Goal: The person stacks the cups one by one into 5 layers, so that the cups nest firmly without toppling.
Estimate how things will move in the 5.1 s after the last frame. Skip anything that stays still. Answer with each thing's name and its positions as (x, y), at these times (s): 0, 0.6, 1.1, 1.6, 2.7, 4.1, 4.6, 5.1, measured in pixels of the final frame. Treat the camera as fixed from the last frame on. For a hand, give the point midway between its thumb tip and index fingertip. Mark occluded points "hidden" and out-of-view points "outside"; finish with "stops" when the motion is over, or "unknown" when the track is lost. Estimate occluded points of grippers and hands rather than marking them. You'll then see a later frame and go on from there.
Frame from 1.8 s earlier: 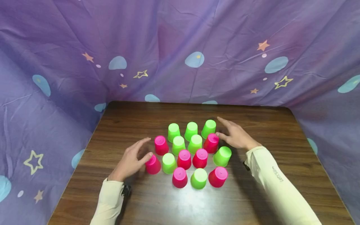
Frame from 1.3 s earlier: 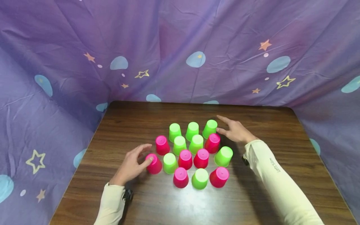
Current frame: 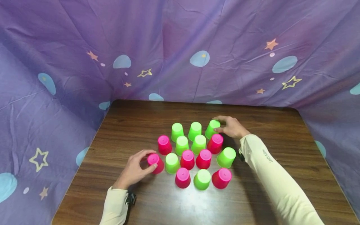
green plastic cup: (212, 129) (214, 124) (216, 116) (217, 114) stops
pink plastic cup: (155, 164) (155, 163) (156, 164) (156, 164) (155, 163) (167, 136) (176, 120) (188, 111)
left hand: (162, 158) (162, 158) (162, 159) (162, 159) (161, 157) (172, 132) (182, 117) (194, 107)
right hand: (218, 124) (218, 117) (221, 111) (223, 108) (229, 107) (234, 139) (235, 148) (233, 151)

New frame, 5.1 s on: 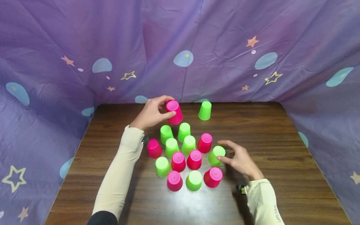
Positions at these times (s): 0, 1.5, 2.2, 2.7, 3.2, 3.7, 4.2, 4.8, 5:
pink plastic cup: (174, 112) (189, 111) (191, 112) (192, 111) (187, 114) stops
green plastic cup: (217, 156) (216, 157) (216, 158) (216, 157) (216, 158) (215, 157) (217, 155) (220, 145) (220, 140)
left hand: (181, 108) (195, 108) (196, 108) (196, 107) (189, 108) (180, 118) (171, 130) stops
right hand: (222, 149) (222, 152) (222, 153) (222, 153) (221, 153) (220, 152) (223, 150) (225, 139) (224, 134)

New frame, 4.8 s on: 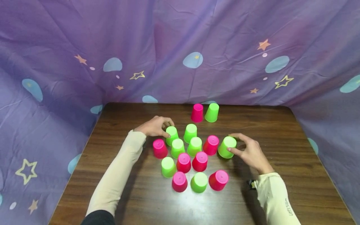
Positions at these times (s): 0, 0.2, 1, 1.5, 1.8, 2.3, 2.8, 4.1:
green plastic cup: (227, 148) (227, 143) (210, 119) (196, 109) (187, 108) (181, 110) (183, 113) (184, 113)
green plastic cup: (172, 135) (171, 136) (165, 134) (163, 134) stops
left hand: (177, 132) (176, 132) (170, 130) (167, 130) stops
right hand: (232, 141) (231, 137) (214, 114) (201, 104) (192, 104) (185, 105) (187, 107) (195, 102)

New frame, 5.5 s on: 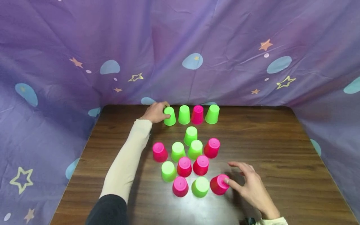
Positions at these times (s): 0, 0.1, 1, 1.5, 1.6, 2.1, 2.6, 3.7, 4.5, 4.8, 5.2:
pink plastic cup: (220, 184) (220, 184) (220, 184) (220, 184) (220, 184) (219, 183) (224, 174) (233, 153) (231, 128) (230, 123) (229, 118)
pink plastic cup: (160, 152) (160, 152) (160, 152) (160, 152) (160, 152) (160, 152) (161, 152) (159, 155) (151, 158) (148, 157) (147, 158)
left hand: (175, 111) (175, 111) (176, 110) (172, 110) (171, 111) (164, 127) (165, 146) (166, 151) (158, 153) (154, 151) (153, 152)
right hand: (229, 170) (230, 174) (225, 182) (226, 181) (226, 181) (225, 179) (230, 170) (240, 148) (238, 123) (237, 118) (236, 113)

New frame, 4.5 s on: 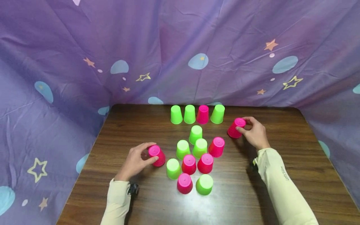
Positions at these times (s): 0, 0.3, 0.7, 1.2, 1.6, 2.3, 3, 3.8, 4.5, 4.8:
pink plastic cup: (236, 128) (235, 123) (234, 118) (233, 116) (233, 116) stops
pink plastic cup: (157, 156) (154, 155) (153, 155) (155, 147) (161, 137) (171, 122) (180, 107) (182, 103) stops
left hand: (163, 150) (160, 149) (159, 149) (161, 141) (167, 131) (178, 118) (187, 103) (189, 97) (189, 97) (186, 98)
right hand: (243, 123) (242, 118) (241, 113) (238, 112) (241, 112) (243, 127) (223, 143) (221, 143) stops

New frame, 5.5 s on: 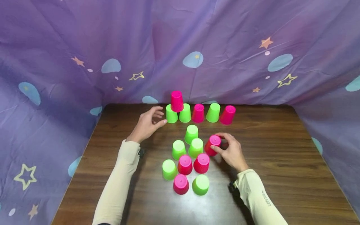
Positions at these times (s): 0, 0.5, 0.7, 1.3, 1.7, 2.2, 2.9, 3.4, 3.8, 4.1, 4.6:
pink plastic cup: (213, 146) (212, 141) (212, 138) (210, 129) (206, 122) (202, 113) (194, 101) (192, 101) stops
left hand: (171, 114) (174, 140) (173, 147) (177, 160) (176, 164) stops
right hand: (218, 140) (217, 135) (217, 132) (213, 124) (211, 115) (207, 106) (199, 96) (197, 95) (196, 94) (201, 94) (213, 113)

